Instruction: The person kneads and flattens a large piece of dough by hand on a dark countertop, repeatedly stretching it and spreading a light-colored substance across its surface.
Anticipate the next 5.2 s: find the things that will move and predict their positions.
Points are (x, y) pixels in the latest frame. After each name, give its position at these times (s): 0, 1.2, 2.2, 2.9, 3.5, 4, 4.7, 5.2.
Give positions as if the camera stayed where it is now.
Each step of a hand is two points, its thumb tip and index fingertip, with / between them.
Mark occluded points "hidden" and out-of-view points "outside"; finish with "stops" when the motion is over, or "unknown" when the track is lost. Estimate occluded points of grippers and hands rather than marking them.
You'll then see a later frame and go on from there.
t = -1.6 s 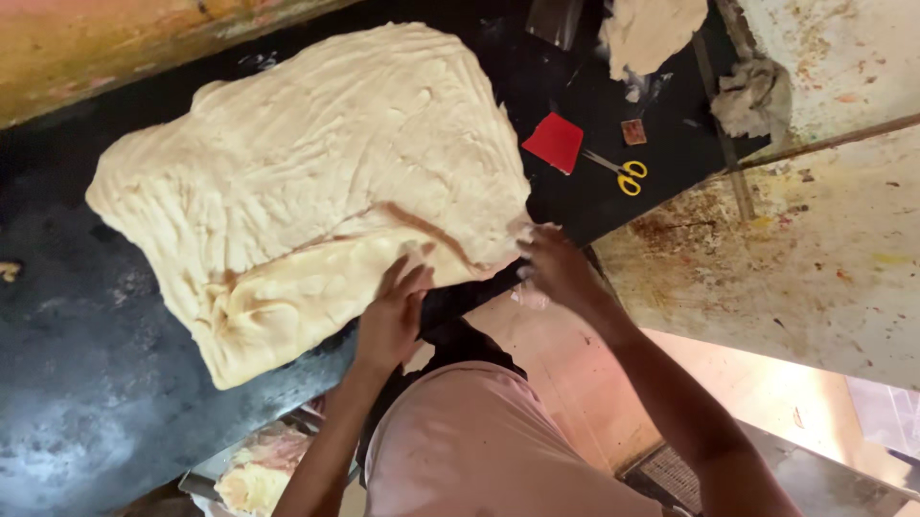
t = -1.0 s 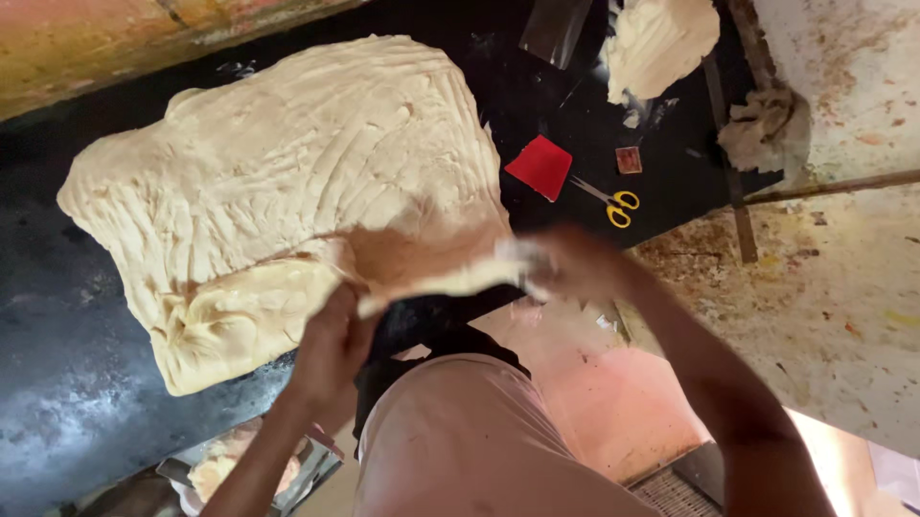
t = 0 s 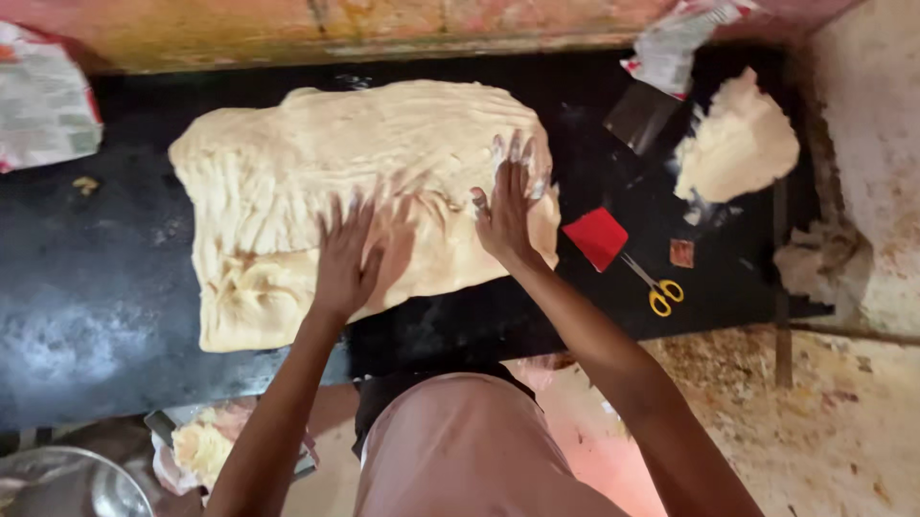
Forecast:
large sheet of dough: (367, 205) (349, 173) (343, 180) (365, 177) (376, 195) (376, 208) (365, 175) (368, 199)
left hand: (383, 245)/(371, 202) (243, 254)/(249, 228) (385, 297)/(398, 265) (512, 271)/(524, 231) (503, 311)/(522, 293) (466, 302)/(489, 275) (392, 301)/(416, 272) (334, 336)/(325, 289)
right hand: (462, 197)/(485, 165) (298, 198)/(317, 203) (447, 156)/(458, 155) (519, 146)/(546, 109) (531, 236)/(517, 212) (456, 229)/(457, 188) (387, 224)/(372, 187) (325, 241)/(325, 229)

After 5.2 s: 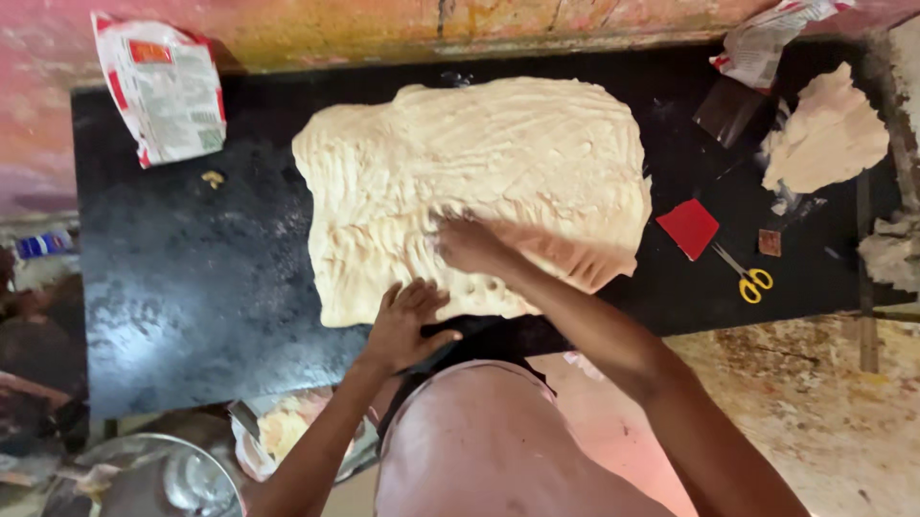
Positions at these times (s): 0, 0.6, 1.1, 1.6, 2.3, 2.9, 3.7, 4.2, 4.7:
large sheet of dough: (477, 201) (498, 182) (455, 168) (489, 195) (456, 165) (452, 176) (445, 208) (449, 215) (443, 217)
left hand: (453, 333)/(440, 289) (354, 99)/(333, 83) (296, 60)/(273, 20) (372, 237)/(370, 205) (454, 58)/(458, 46) (489, 191)/(498, 162) (438, 217)/(427, 170) (377, 200)/(372, 179) (356, 196)/(364, 170)
right hand: (435, 243)/(432, 230) (389, 106)/(376, 51) (386, 40)/(374, 13) (448, 200)/(432, 179) (546, 49)/(550, 18) (580, 189)/(571, 158) (464, 203)/(472, 153) (453, 203)/(417, 163) (411, 220)/(399, 181)

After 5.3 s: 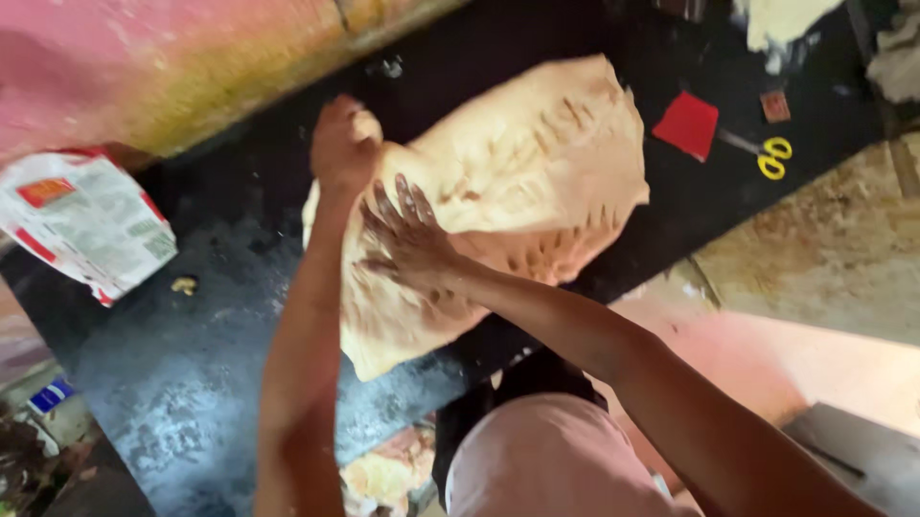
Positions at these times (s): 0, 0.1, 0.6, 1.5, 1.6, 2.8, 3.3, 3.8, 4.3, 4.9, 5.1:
large sheet of dough: (474, 208) (478, 209) (470, 206) (445, 221) (444, 220) (458, 244) (468, 219) (458, 213) (457, 210) stops
left hand: (360, 144)/(351, 115) (367, 137)/(361, 105) (345, 167)/(322, 106) (516, 190)/(511, 154) (551, 191)/(544, 155) (649, 269)/(662, 237) (576, 299)/(577, 251) (447, 331)/(422, 300) (330, 273)/(320, 257) (328, 201)/(279, 160) (308, 213)/(261, 157)
right hand: (364, 258)/(363, 200) (372, 243)/(382, 201) (375, 168)/(377, 124) (553, 31)/(533, 26) (567, 20)/outside (612, 145)/(611, 122) (551, 169)/(545, 118) (460, 236)/(442, 194) (416, 275)/(390, 245) (388, 342)/(374, 352) (382, 330)/(355, 310)

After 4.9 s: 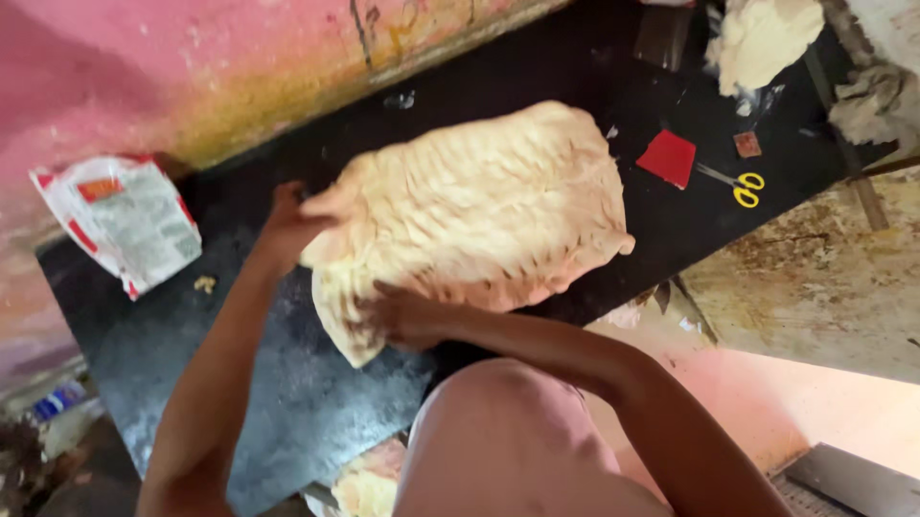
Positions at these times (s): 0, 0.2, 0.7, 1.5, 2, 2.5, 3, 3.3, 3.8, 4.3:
large sheet of dough: (463, 223) (461, 218) (465, 217) (423, 212) (432, 198) stops
handful of pale fat: hidden hidden hidden hidden hidden hidden (679, 68) (570, 60) (333, 127) hidden
left hand: (342, 207)/(302, 170) (323, 214)/(287, 164) (351, 263)/(353, 241) (447, 207)/(442, 185) (471, 189)/(463, 171) (437, 177)/(417, 158) (425, 237)/(400, 214) (380, 294)/(347, 272) (301, 313)/(267, 312) (243, 333)/(279, 299)
right hand: (387, 339)/(373, 348) (381, 323)/(358, 304) (399, 240)/(408, 244) (507, 131)/(503, 128) (632, 80)/(639, 38) (813, 35)/outside (690, 71)/(681, 58) (563, 85)/(569, 54) (340, 151)/(337, 125) (339, 293)/(336, 289)

